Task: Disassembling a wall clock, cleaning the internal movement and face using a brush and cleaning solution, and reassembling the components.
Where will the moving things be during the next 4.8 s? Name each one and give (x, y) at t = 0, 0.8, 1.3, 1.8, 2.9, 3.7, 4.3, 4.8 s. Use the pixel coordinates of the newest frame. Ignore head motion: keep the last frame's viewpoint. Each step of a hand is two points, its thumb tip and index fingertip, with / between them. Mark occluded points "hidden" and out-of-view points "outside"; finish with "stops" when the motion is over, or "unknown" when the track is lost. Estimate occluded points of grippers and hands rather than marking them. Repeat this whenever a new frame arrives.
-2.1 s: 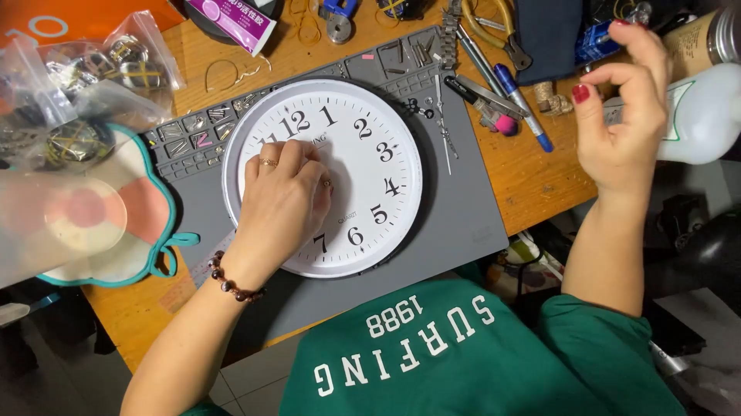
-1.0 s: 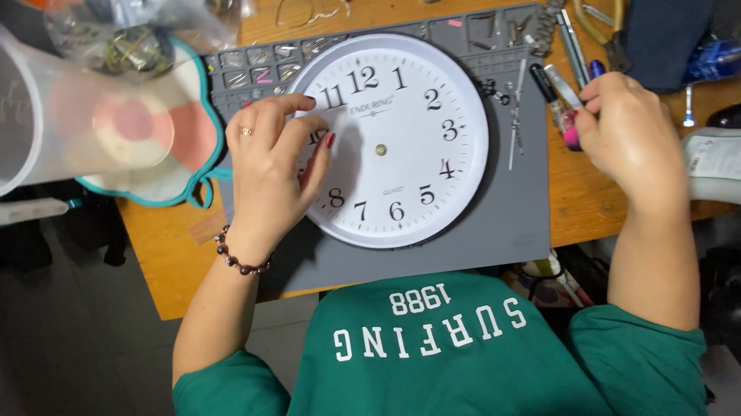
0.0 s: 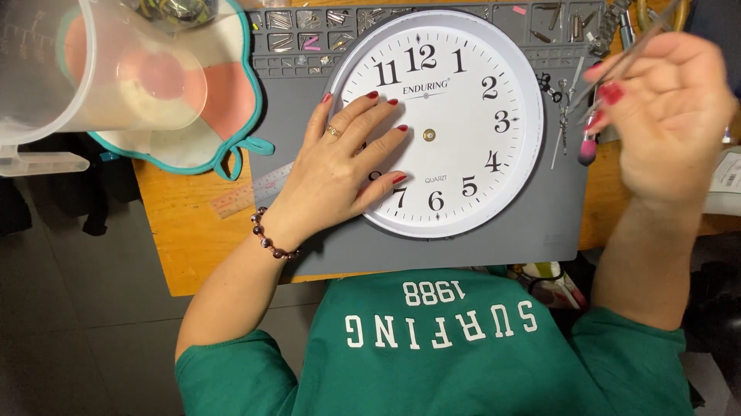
white round clock face with black rim: (431, 127) (431, 127) (431, 127) (431, 127) (431, 127) (431, 127) (446, 126) (455, 131)
metal tweezers: (625, 58) (475, 138) (469, 152) (470, 149) (471, 148) (657, 158) (570, 148) (607, 159)
small metal nut: (428, 135) (428, 135) (428, 135) (428, 135) (429, 135) (438, 132) (446, 129) (454, 139)
left hand: (405, 169)/(401, 134) (395, 167)/(396, 138) (394, 164)/(396, 136) (393, 163)/(394, 135) (392, 162)/(397, 136) (407, 147)/(430, 136) (358, 163)/(318, 95) (303, 174)/(381, 123)
right hand: (603, 80)/(638, 47) (456, 149)/(457, 131) (453, 152)/(454, 139) (455, 148)/(457, 139) (460, 146)/(459, 141) (703, 149)/(675, 142) (545, 151)/(556, 115) (585, 153)/(600, 109)

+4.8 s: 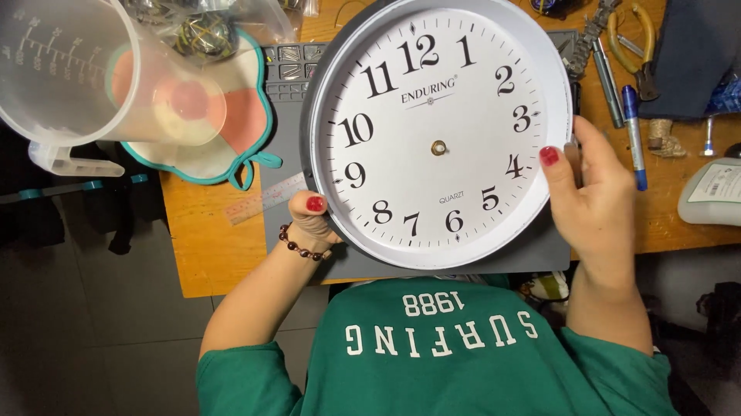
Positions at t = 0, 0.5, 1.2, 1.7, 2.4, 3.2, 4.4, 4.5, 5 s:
white round clock face with black rim: (438, 139) (419, 126) (424, 127) (425, 127) (418, 125) (427, 132) stops
metal tweezers: (572, 159) (454, 141) (468, 143) (473, 128) (685, 27) (608, 57) stops
small metal nut: (439, 148) (419, 135) (423, 133) (424, 132) (422, 130) (428, 139) (426, 130) stops
left hand: (300, 174)/(370, 131) (331, 193)/(366, 160) (335, 197)/(371, 149) (336, 194)/(374, 148) (320, 172)/(356, 125) (354, 206)/(381, 162) (353, 197)/(387, 162) (355, 200)/(389, 155) (354, 202)/(388, 170)
right hand: (549, 153)/(562, 115) (416, 157)/(450, 135) (433, 147)/(444, 121) (447, 128)/(454, 106) (650, 21)/(648, 25) (448, 130)/(460, 102) (430, 136)/(455, 99) (417, 151)/(441, 106) (421, 136)/(433, 126)

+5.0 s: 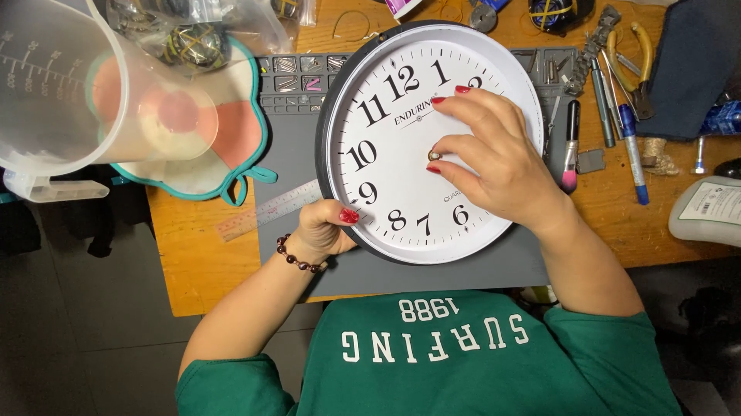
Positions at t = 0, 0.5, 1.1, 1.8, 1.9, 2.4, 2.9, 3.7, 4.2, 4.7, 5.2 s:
white round clock face with black rim: (431, 147) (428, 144) (413, 135) (389, 122) (398, 125) (421, 144) (419, 144) (383, 114) (471, 161) (370, 77) (326, 70)
small metal nut: (434, 156) (430, 153) (528, 111) hidden hidden hidden hidden hidden hidden hidden hidden
thin metal washer: hidden hidden (421, 142) (398, 130) (404, 135) (422, 159) (421, 159) (390, 119) (449, 133) (508, 147) hidden
left hand: (355, 221)/(390, 189) (354, 220)/(385, 209) (341, 205)/(374, 155) (313, 193)/(337, 131) (318, 197)/(351, 154) (349, 217)/(382, 175) (354, 219)/(385, 176) (369, 239)/(373, 230) (440, 243)/(510, 209) (345, 180)/(323, 82) (235, 148)/(263, 96)
right hand: (428, 161)/(441, 151) (430, 149)/(438, 151) (530, 105)/(534, 103) (539, 138)/(543, 129) (557, 115)/(553, 118) (422, 163)/(431, 154) (423, 155)/(428, 155) (484, 127)/(447, 94) (490, 129)/(437, 105) (540, 95)/(484, 88) (518, 142)/(509, 140)

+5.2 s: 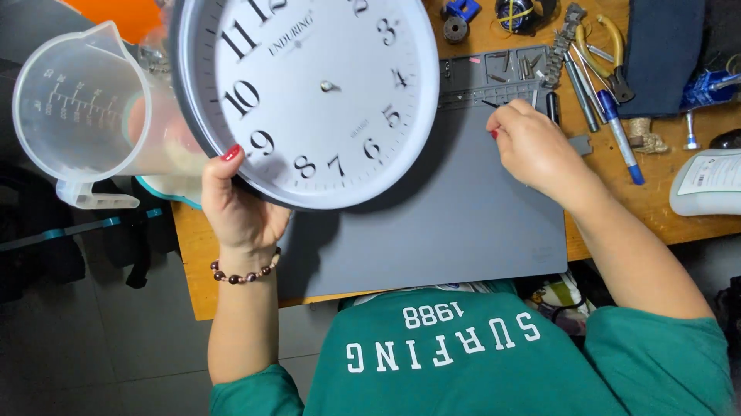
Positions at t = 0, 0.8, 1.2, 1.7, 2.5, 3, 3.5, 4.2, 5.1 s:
white round clock face with black rim: (310, 79) (388, 155) (383, 150) (647, 107) (481, 163) (415, 168) (412, 161) stops
round black back plate: hidden hidden hidden (388, 160) (285, 122) (376, 124) (414, 138) (405, 139) (414, 159)
square black clock movement: hidden hidden hidden (386, 165) (296, 138) (373, 136) (409, 145) (387, 139) (425, 146)
left hand: (234, 144)/(256, 102) (301, 210)/(325, 172) (259, 193)/(318, 156) (361, 181)/(361, 166) (277, 158)/(218, 127) (347, 141)/(333, 123) (384, 141)/(372, 112) (346, 139)/(371, 131) (387, 153)/(401, 153)
right hand: (499, 131)/(491, 130) (492, 152)/(501, 104) (473, 130)/(465, 99) (668, 99)/(654, 62) (575, 172)/(571, 135) (495, 161)/(503, 128) (503, 124)/(499, 85) (421, 148)/(397, 149) (400, 178)/(425, 113)

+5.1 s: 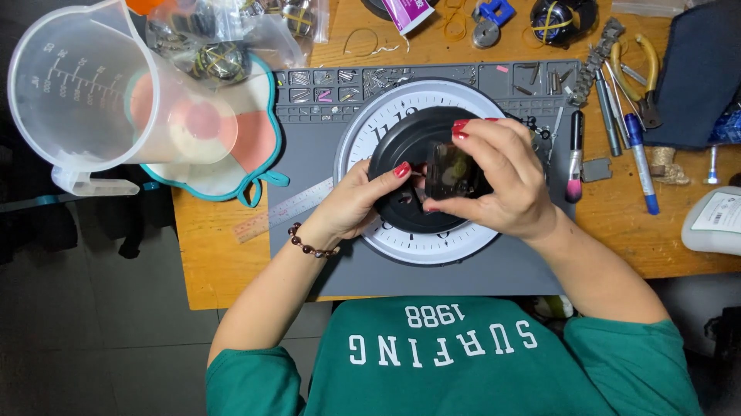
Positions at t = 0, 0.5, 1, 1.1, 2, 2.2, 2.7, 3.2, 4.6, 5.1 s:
square black clock movement: (453, 170) (449, 154) (433, 155) (427, 145) (419, 155) (419, 155) (423, 150) (432, 146) (397, 143) (398, 144)
left hand: (408, 168)/(422, 169) (393, 154)/(398, 125) (417, 180)/(417, 146) (403, 169)/(402, 138) (398, 160)/(398, 130) (395, 159)/(396, 130) (395, 160)/(395, 125) (401, 169)/(401, 132) (378, 142)/(393, 126) (361, 141)/(390, 122)
right hand: (421, 199)/(458, 137) (415, 171)/(464, 116) (415, 180)/(447, 128) (428, 178)/(452, 110) (433, 177)/(437, 122) (430, 174)/(435, 121) (437, 165)/(439, 115) (440, 165)/(457, 123) (672, 134)/(672, 139) (621, 139)/(634, 149)

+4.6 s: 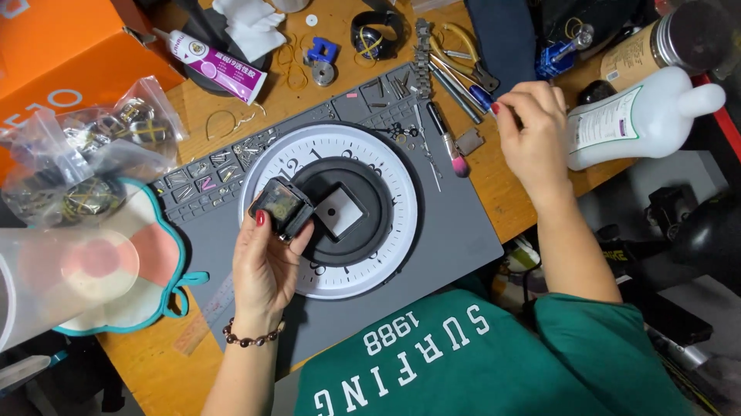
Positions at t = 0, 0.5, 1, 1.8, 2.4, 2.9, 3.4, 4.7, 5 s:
square black clock movement: (281, 207) (283, 207) (286, 207) (291, 200) (283, 206) (279, 209) (284, 212) (290, 194) (288, 194)
grey precision screwdriver: (456, 95) (457, 96) (486, 64) (414, 219) (356, 257) (348, 258) (351, 252) (374, 229) (375, 218)
left hand: (262, 215)/(272, 194) (247, 221)/(268, 192) (257, 221)/(271, 188) (250, 197)/(273, 177) (248, 211)/(265, 189) (246, 213)/(261, 191) (253, 213)/(268, 194) (270, 196)/(280, 173) (275, 198)/(274, 171)
right hand: (500, 100)/(501, 103) (473, 115)/(485, 120) (495, 41)/(501, 32) (359, 231)/(362, 216) (306, 253)/(308, 249) (301, 252)/(298, 248) (304, 250)/(301, 249) (317, 223)/(319, 222) (321, 209)/(322, 211)

